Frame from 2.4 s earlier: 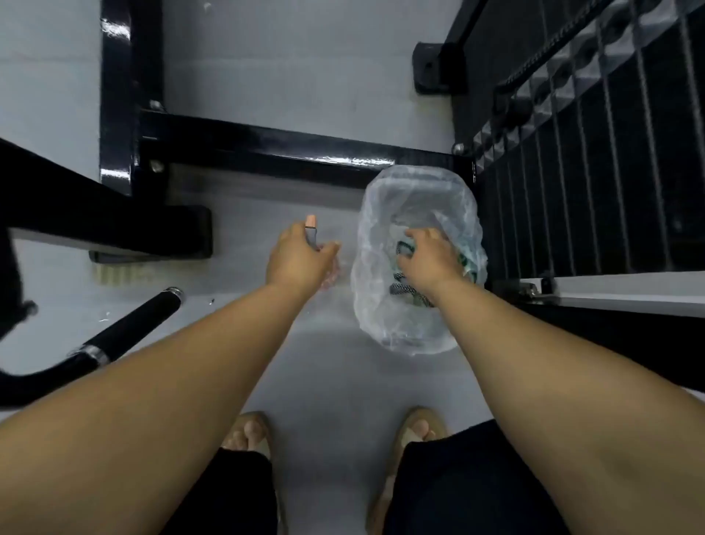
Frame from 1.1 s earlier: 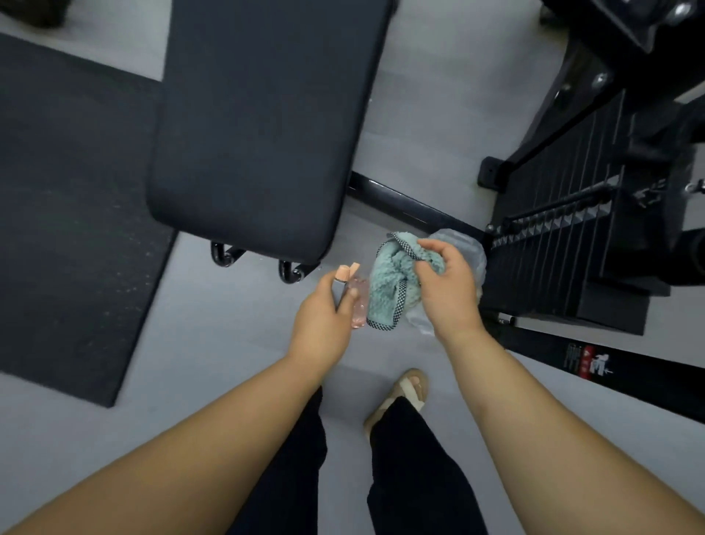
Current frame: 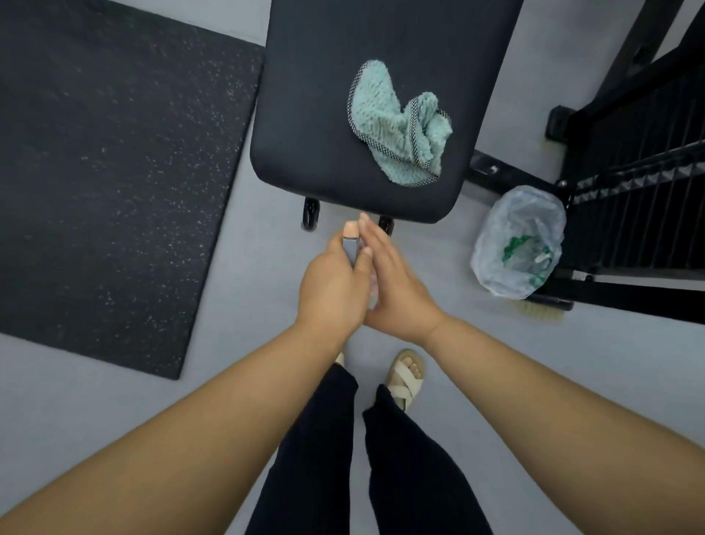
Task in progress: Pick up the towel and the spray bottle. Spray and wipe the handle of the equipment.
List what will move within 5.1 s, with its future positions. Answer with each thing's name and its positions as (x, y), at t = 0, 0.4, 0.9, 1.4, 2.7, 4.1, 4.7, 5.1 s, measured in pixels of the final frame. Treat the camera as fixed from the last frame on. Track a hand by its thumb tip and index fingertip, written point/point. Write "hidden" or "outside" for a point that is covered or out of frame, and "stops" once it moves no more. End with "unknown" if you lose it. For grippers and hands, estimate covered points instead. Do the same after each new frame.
pink spray bottle with gray trigger head: (357, 265) (370, 304) (339, 276) (338, 274) (381, 288) (371, 285) (334, 273) (331, 265)
left hand: (361, 239)/(354, 237) (360, 274)/(365, 281) (318, 225)/(310, 204) (298, 233)/(308, 206) (360, 247)/(364, 221) (358, 259)/(374, 236) (348, 261)/(353, 238) (351, 250)/(360, 239)
right hand: (343, 300)/(358, 223) (354, 286)/(359, 264) (321, 254)/(322, 242) (323, 251)/(321, 244) (368, 267)/(367, 254) (360, 266)/(372, 255) (338, 263)/(341, 237) (402, 231)/(391, 226)

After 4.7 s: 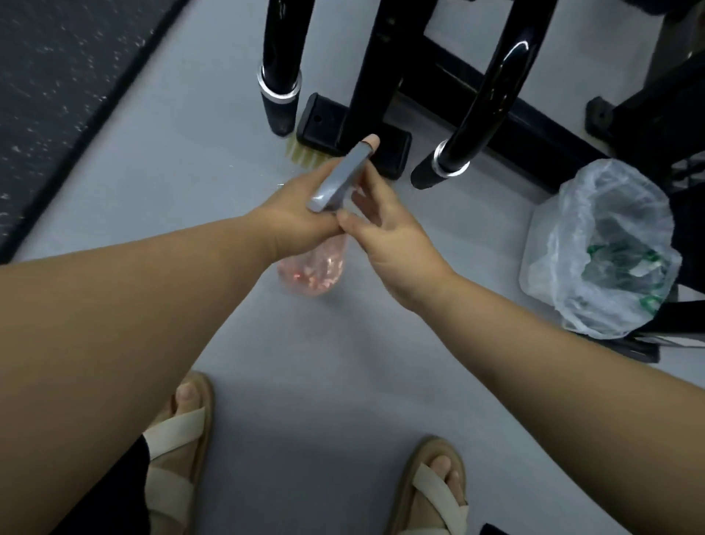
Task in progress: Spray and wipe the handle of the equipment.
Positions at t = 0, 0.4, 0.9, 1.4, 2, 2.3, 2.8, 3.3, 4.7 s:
pink spray bottle with gray trigger head: (319, 245) (307, 225) (308, 225) (286, 216) (156, 201) (148, 181) (139, 188) (218, 255) (540, 234)
left hand: (356, 215)/(375, 159) (365, 193)/(391, 163) (382, 191)/(392, 173) (368, 196)/(380, 189) (231, 154)/(238, 146) (223, 139)/(240, 132) (211, 145)/(227, 137) (294, 219)/(279, 189) (468, 156)/(464, 147)
right hand: (335, 216)/(346, 159) (488, 150)/(458, 145) (467, 137)/(442, 139) (470, 151)/(452, 148) (284, 102)/(280, 92) (303, 112)/(298, 92) (289, 107)/(286, 98) (287, 173)/(273, 172) (522, 132)/(517, 158)

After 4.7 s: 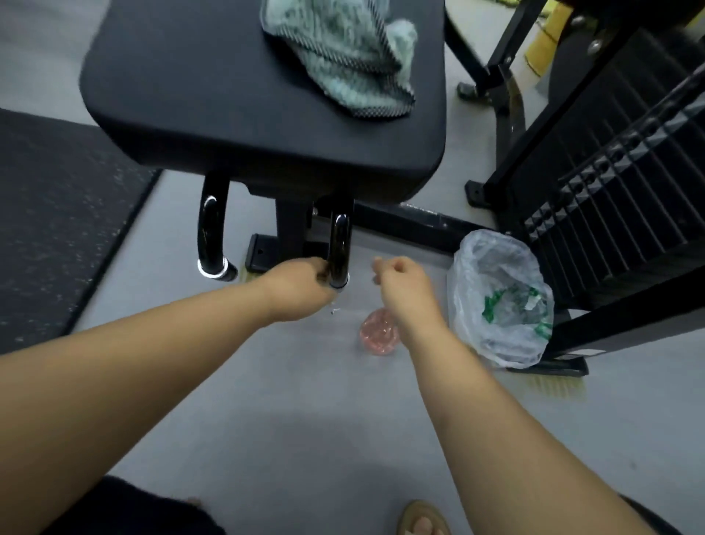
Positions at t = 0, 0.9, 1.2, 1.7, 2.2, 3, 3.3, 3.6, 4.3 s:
green towel with checkered trim: (344, 46) (363, 228) (330, 317) (303, 320) (322, 380) (324, 267) (317, 250) (319, 250) (330, 251)
left hand: (336, 284)/(339, 274) (364, 177)/(355, 180) (314, 262)/(300, 288) (315, 265)/(323, 288) (321, 359)/(328, 339) (314, 271)/(324, 260) (318, 265)/(348, 265) (314, 266)/(355, 265) (306, 265)/(347, 264)
right hand: (370, 258)/(371, 274) (365, 212)/(380, 211) (354, 305)/(355, 274) (318, 359)/(305, 326) (317, 380)/(314, 367) (364, 270)/(355, 256) (352, 260)/(328, 260) (365, 258)/(333, 266) (350, 267)/(339, 262)

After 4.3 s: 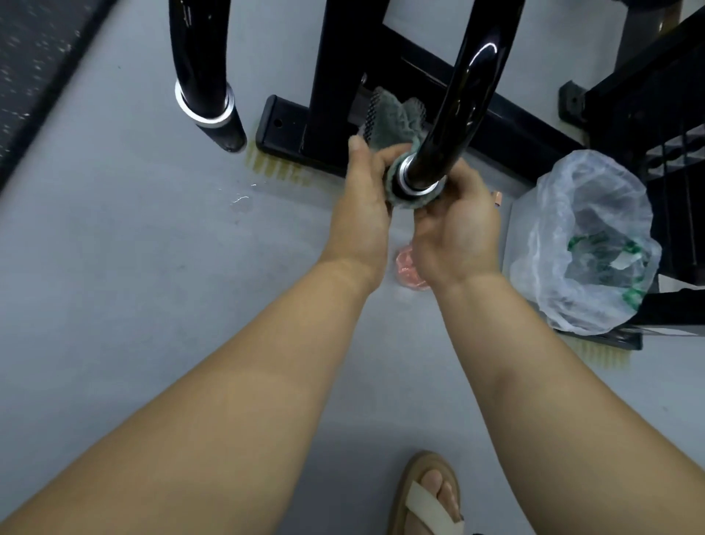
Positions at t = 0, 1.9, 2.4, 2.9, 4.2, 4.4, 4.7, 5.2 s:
green towel with checkered trim: (397, 132) hidden (426, 132) (422, 143) (449, 86) (436, 93) (449, 123) (432, 188)

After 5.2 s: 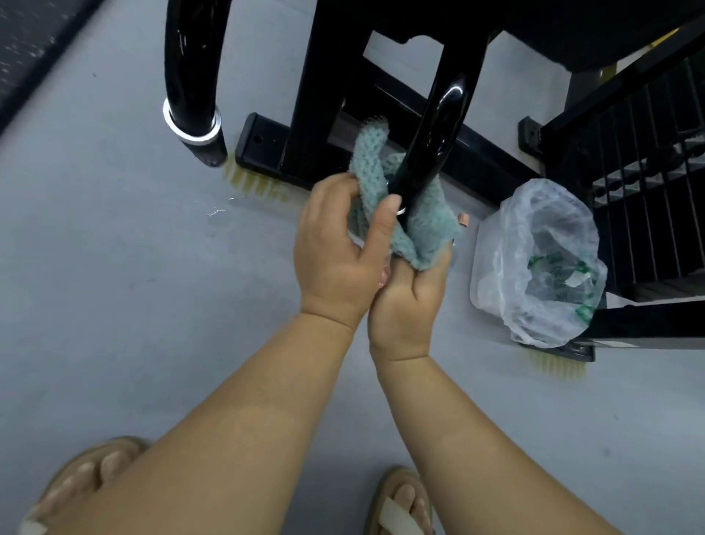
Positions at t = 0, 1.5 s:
green towel with checkered trim: (405, 210) (372, 175)
left hand: (385, 186)/(373, 198) (353, 199)/(381, 208)
right hand: (396, 243)/(420, 199) (383, 180)/(361, 176)

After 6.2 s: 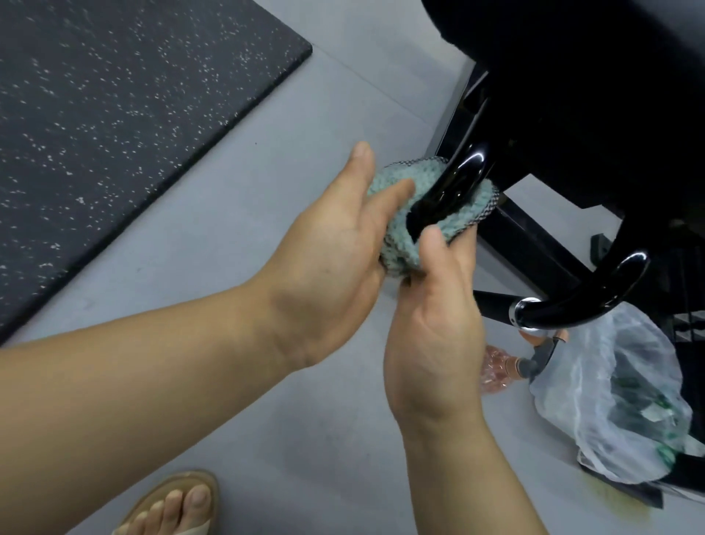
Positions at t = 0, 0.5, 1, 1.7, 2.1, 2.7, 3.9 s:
green towel with checkered trim: (424, 210) (416, 198) (408, 188) (409, 168) (409, 206) (383, 237) (366, 247)
left hand: (372, 152)/(430, 190) (351, 90)/(426, 133) (350, 156)/(389, 216) (395, 175)/(437, 168) (413, 185)/(409, 180) (363, 191)/(390, 201) (361, 219)/(375, 221)

